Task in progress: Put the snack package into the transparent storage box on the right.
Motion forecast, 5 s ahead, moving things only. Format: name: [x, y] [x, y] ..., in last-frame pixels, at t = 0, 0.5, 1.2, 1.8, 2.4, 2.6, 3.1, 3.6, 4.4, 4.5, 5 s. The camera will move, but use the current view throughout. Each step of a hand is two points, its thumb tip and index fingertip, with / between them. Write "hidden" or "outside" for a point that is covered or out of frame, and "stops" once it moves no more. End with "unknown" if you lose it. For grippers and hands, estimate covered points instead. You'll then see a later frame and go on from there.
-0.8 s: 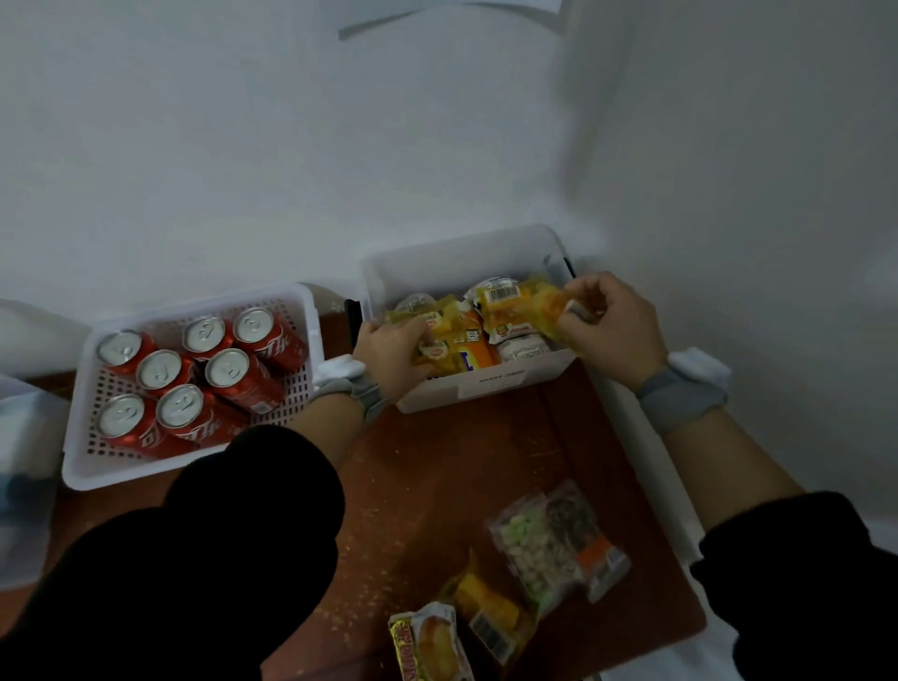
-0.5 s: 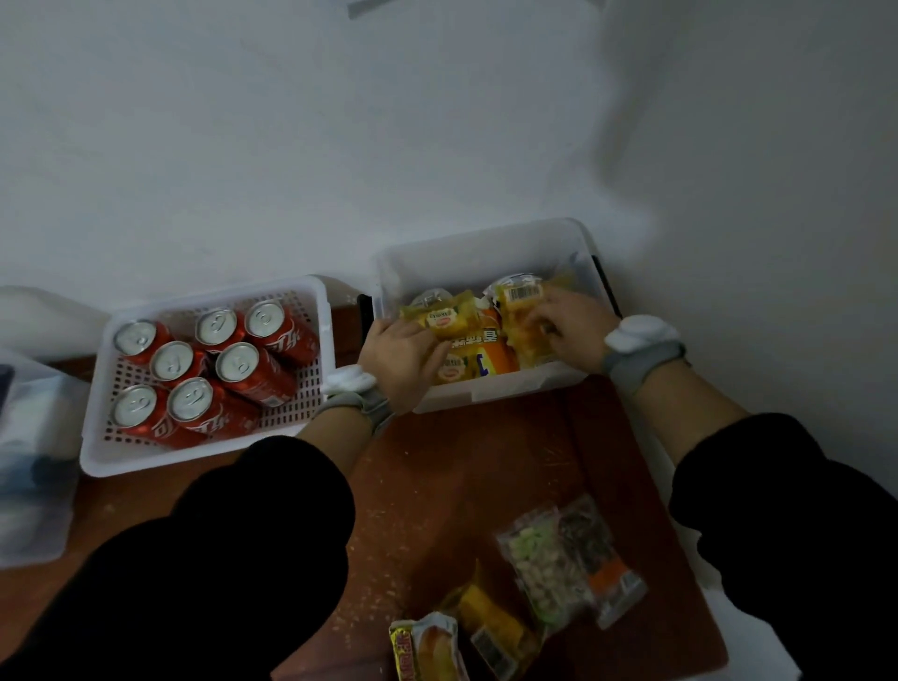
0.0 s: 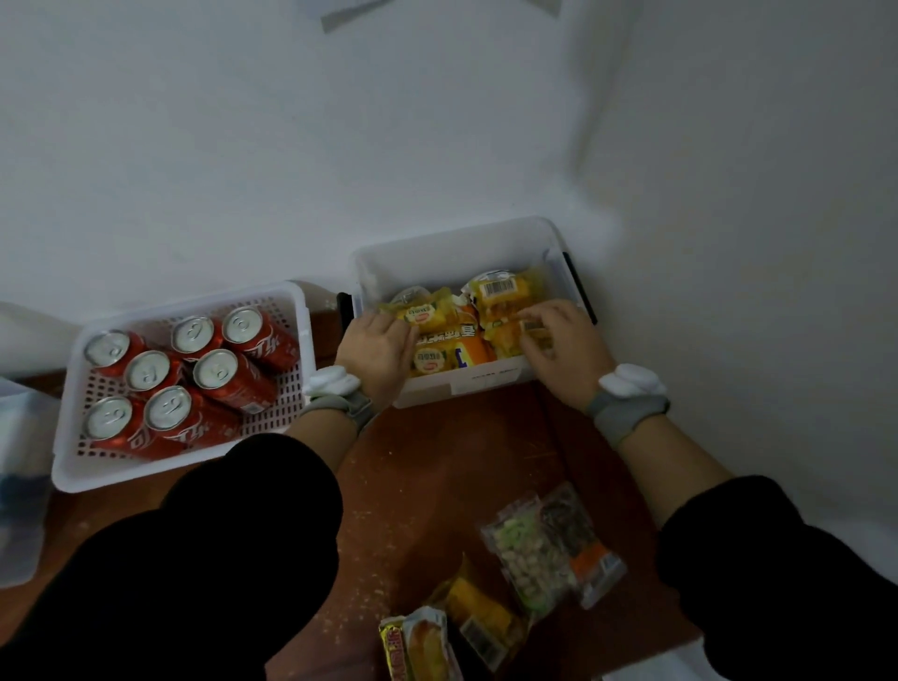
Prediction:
clear green packet of peanuts: [529, 556] [529, 556] [488, 490] [491, 424] [443, 344] [444, 344] [442, 346] [429, 346] stops
clear dark snack packet with orange label: [579, 543] [579, 543] [592, 521] [588, 460] [602, 359] [553, 298] [505, 314] [503, 307] stops
white and yellow printed snack pouch: [420, 647] [420, 647] [420, 647] [420, 647] [420, 647] [420, 647] [420, 647] [420, 647] [402, 611] [389, 602] [399, 577]
orange cake in clear yellow wrapper: [480, 618] [480, 618] [480, 618] [480, 618] [480, 618] [480, 618] [480, 618] [480, 618] [511, 585] [509, 585] [506, 546]
left hand: [414, 329]/[398, 346] [448, 509]/[451, 501] [467, 530]/[475, 480] [468, 464]/[462, 413] [416, 351]/[422, 344] [422, 341]/[423, 342] [430, 337]/[429, 336] [409, 398]/[400, 396] [391, 626]/[372, 560] [381, 625]/[354, 551] [371, 624]/[378, 560]
right hand: [526, 337]/[522, 316] [539, 537]/[578, 468] [573, 542]/[593, 516] [574, 485]/[596, 446] [577, 373]/[595, 341] [542, 315]/[541, 287] [523, 324]/[512, 328] [540, 379]/[533, 376] [512, 594]/[522, 571] [498, 596]/[516, 575] [498, 572]/[520, 536]

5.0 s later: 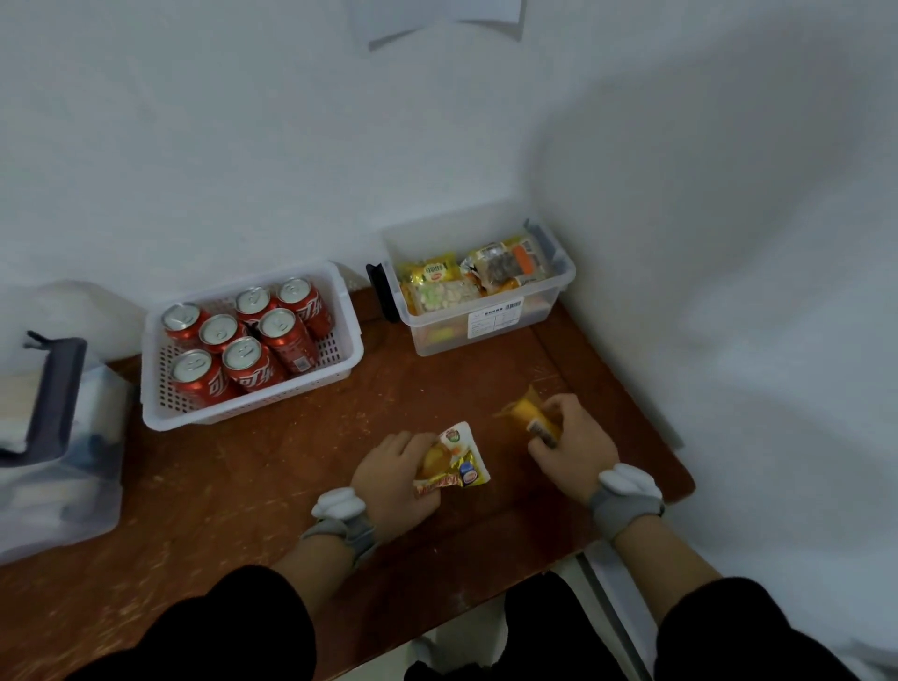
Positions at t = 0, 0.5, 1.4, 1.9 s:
white and yellow printed snack pouch: [452, 461] [435, 261] [431, 253] [418, 239]
orange cake in clear yellow wrapper: [535, 418] [522, 261] [486, 234] [488, 216]
left hand: [437, 490]/[436, 443] [426, 282]/[413, 258] [428, 269]/[420, 258] [386, 303]/[369, 285]
right hand: [532, 438]/[544, 408] [534, 277]/[536, 247] [508, 256]/[494, 227] [480, 278]/[478, 259]

